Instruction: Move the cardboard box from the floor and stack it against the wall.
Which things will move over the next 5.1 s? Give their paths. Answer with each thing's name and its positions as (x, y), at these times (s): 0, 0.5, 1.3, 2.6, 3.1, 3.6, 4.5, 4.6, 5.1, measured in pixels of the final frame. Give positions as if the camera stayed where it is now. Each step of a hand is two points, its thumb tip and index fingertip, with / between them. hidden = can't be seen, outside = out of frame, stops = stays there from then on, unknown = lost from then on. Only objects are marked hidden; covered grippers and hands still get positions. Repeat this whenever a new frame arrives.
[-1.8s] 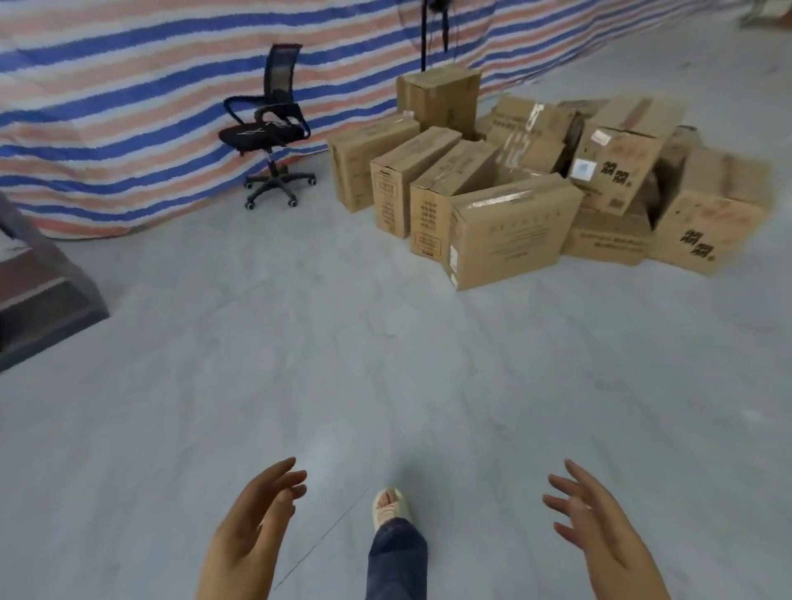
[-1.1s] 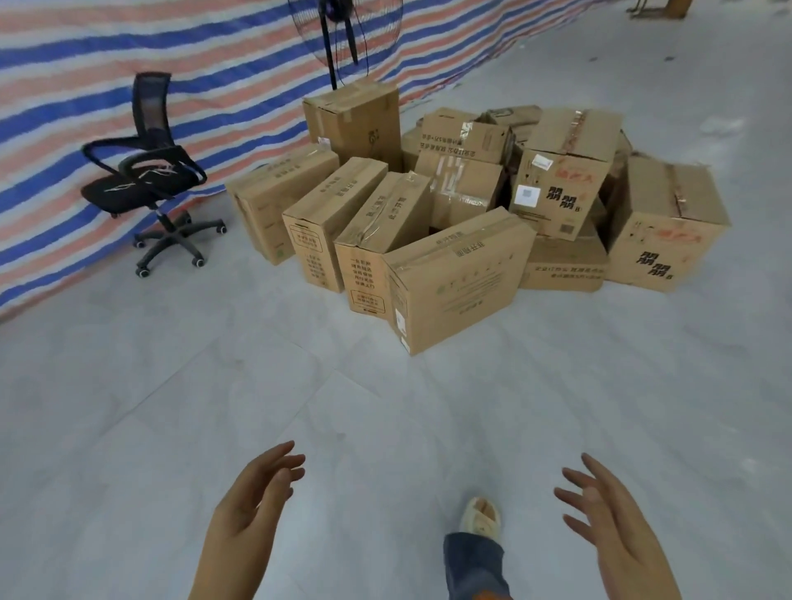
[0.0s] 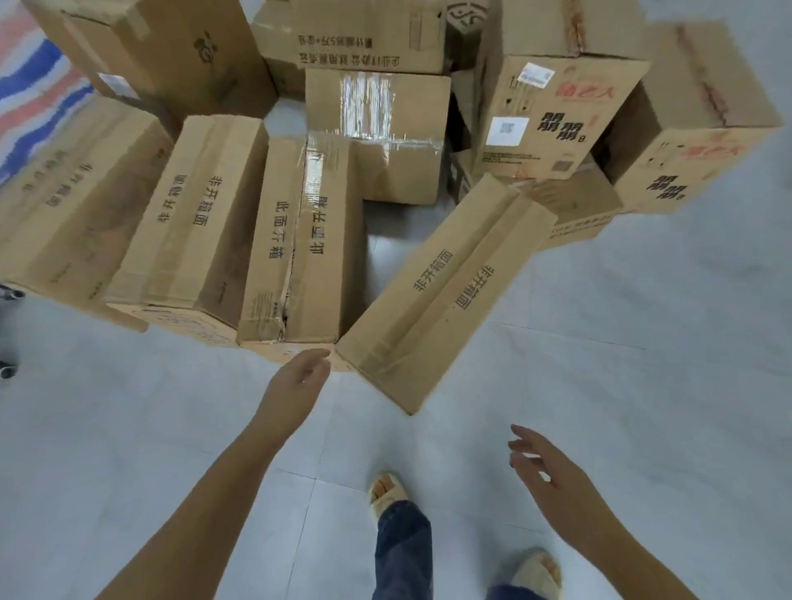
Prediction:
long taped cardboard box with white label: (448, 292) (462, 285) (492, 317) (531, 397) (588, 368) hidden hidden hidden hidden
left hand: (325, 357)/(330, 348) (361, 337)/(350, 322) (448, 403)/(449, 401) (499, 399)/(495, 407) outside unknown
right hand: (512, 452)/(505, 427) (424, 379)/(433, 382) (524, 423)/(523, 426) (641, 404)/(619, 408) unknown

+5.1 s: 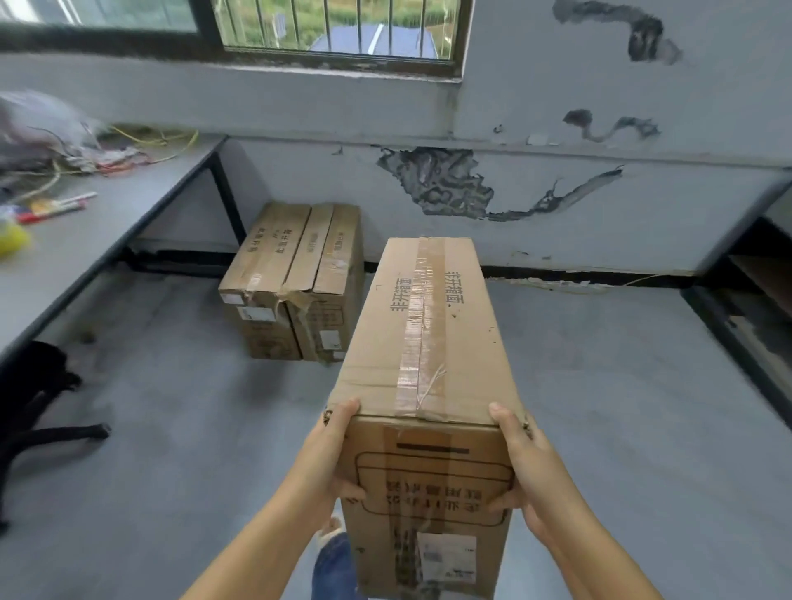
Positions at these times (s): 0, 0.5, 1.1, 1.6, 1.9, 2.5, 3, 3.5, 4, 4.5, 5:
long taped cardboard box with white label: (427, 396) (401, 295) (401, 265) (387, 297) (385, 287) (379, 275) (379, 275) (379, 275) (379, 275) hidden hidden
left hand: (354, 397)/(361, 403) (342, 239)/(344, 242) (377, 229)/(378, 233) (362, 314)/(361, 323) (356, 310)/(351, 321) (342, 283)/(341, 290) (334, 204)/(340, 197) (335, 200)/(345, 199) (417, 254)/(431, 258) outside outside
right hand: (493, 400)/(492, 391) (425, 241)/(426, 246) (431, 228)/(431, 230) (408, 309)/(409, 306) (402, 302)/(402, 297) (400, 285)/(405, 284) (432, 213)/(428, 197) (441, 273)/(448, 257) (438, 470)/(472, 458) outside unknown

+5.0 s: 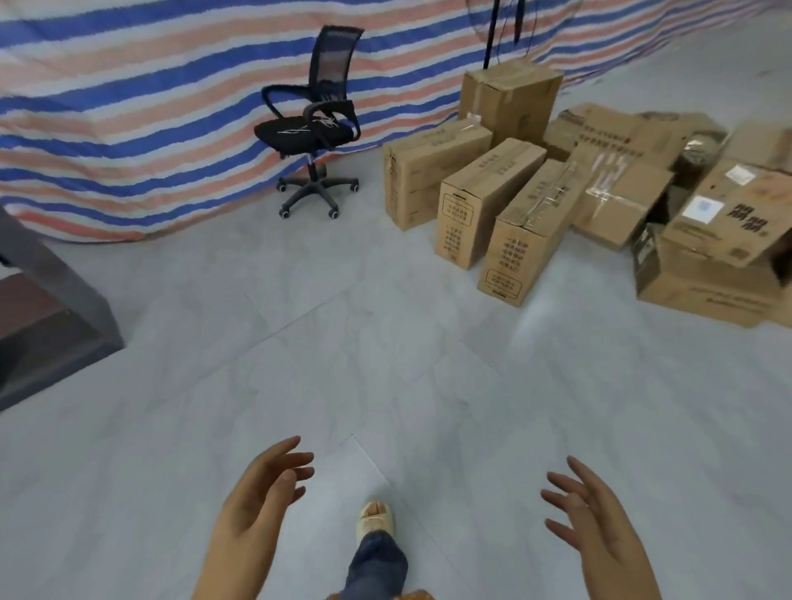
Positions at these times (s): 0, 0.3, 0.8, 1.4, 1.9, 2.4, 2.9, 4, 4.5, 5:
long cardboard box with split top seam: (535, 229) (535, 229) (535, 229) (535, 229) (535, 229) (555, 215) (542, 230) (583, 59) (449, 98) (344, 292)
left hand: (283, 475)/(304, 446) (346, 291)/(365, 277) (475, 185)/(488, 174) (500, 150)/(506, 148) (505, 205)/(495, 211) (523, 196)/(527, 201) (544, 149)/(534, 163) (573, 12)/(567, 21) (485, 41)/(480, 50) (372, 248)/(374, 259)
right hand: (569, 504)/(558, 468) (567, 359)/(563, 337) (653, 216)/(652, 201) (606, 181)/(607, 176) (558, 227)/(564, 235) (570, 217)/(568, 223) (589, 168)/(585, 180) (644, 9)/(647, 11) (544, 20)/(536, 20) (398, 185)/(391, 177)

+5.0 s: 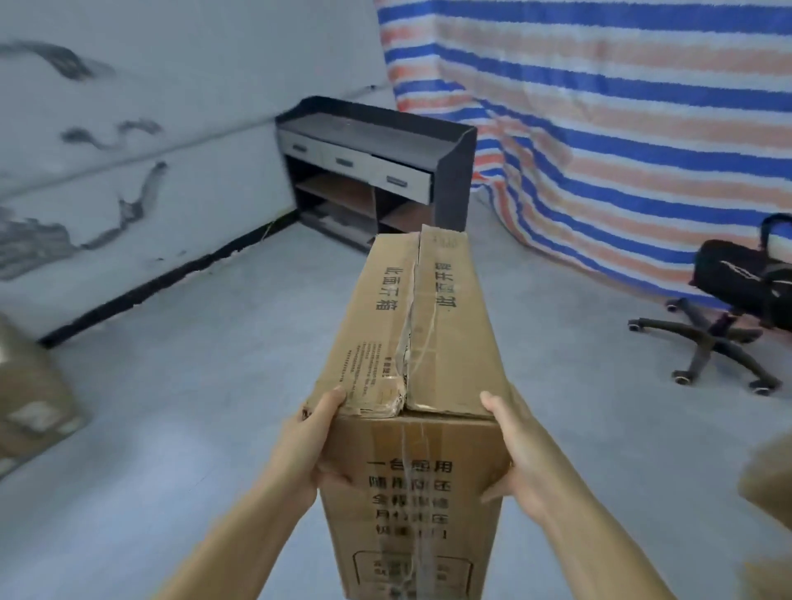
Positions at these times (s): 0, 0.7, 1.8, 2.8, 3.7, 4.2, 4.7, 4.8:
long cardboard box with split top seam: (412, 402) (152, 418) (66, 321) (91, 355) (83, 346) (82, 364) stops
left hand: (344, 388)/(342, 397) outside outside (15, 343)/(18, 342) outside outside outside outside
right hand: (485, 391)/(483, 376) (119, 349)/(118, 343) outside (69, 315)/(81, 312) (60, 320)/(58, 318) outside outside outside

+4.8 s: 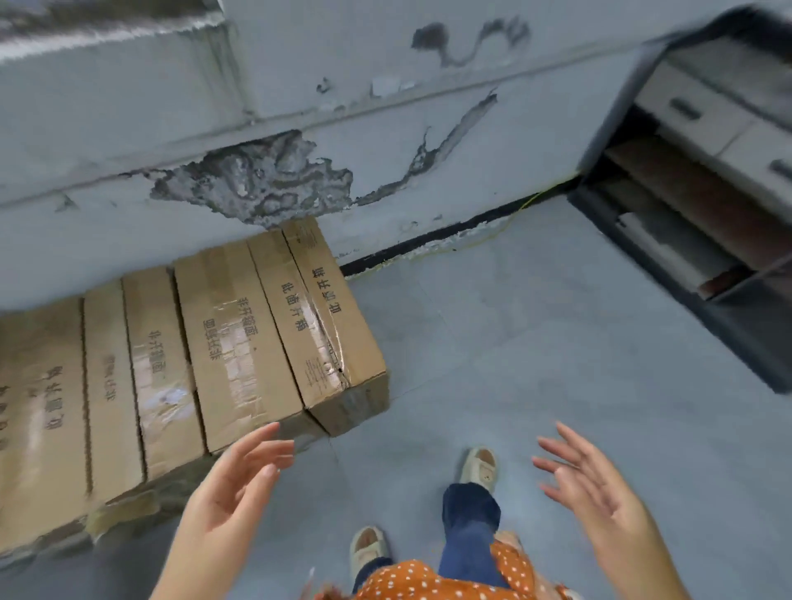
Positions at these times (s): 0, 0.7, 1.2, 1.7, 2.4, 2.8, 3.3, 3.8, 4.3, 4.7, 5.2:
left hand: (270, 474)/(287, 432) outside unknown
right hand: (557, 476)/(551, 433) outside unknown

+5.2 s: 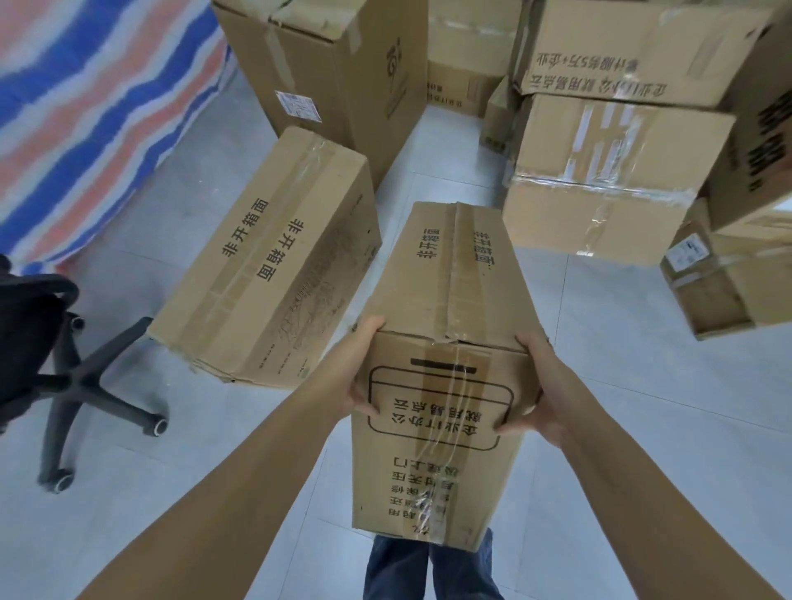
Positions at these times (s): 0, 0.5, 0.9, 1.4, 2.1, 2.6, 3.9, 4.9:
long taped cardboard box with printed end: (445, 359) (467, 289) (337, 51) outside outside hidden hidden hidden
left hand: (385, 316)/(379, 330) (311, 351)/(340, 352) unknown
right hand: (510, 338)/(510, 346) (614, 337)/(580, 329) unknown

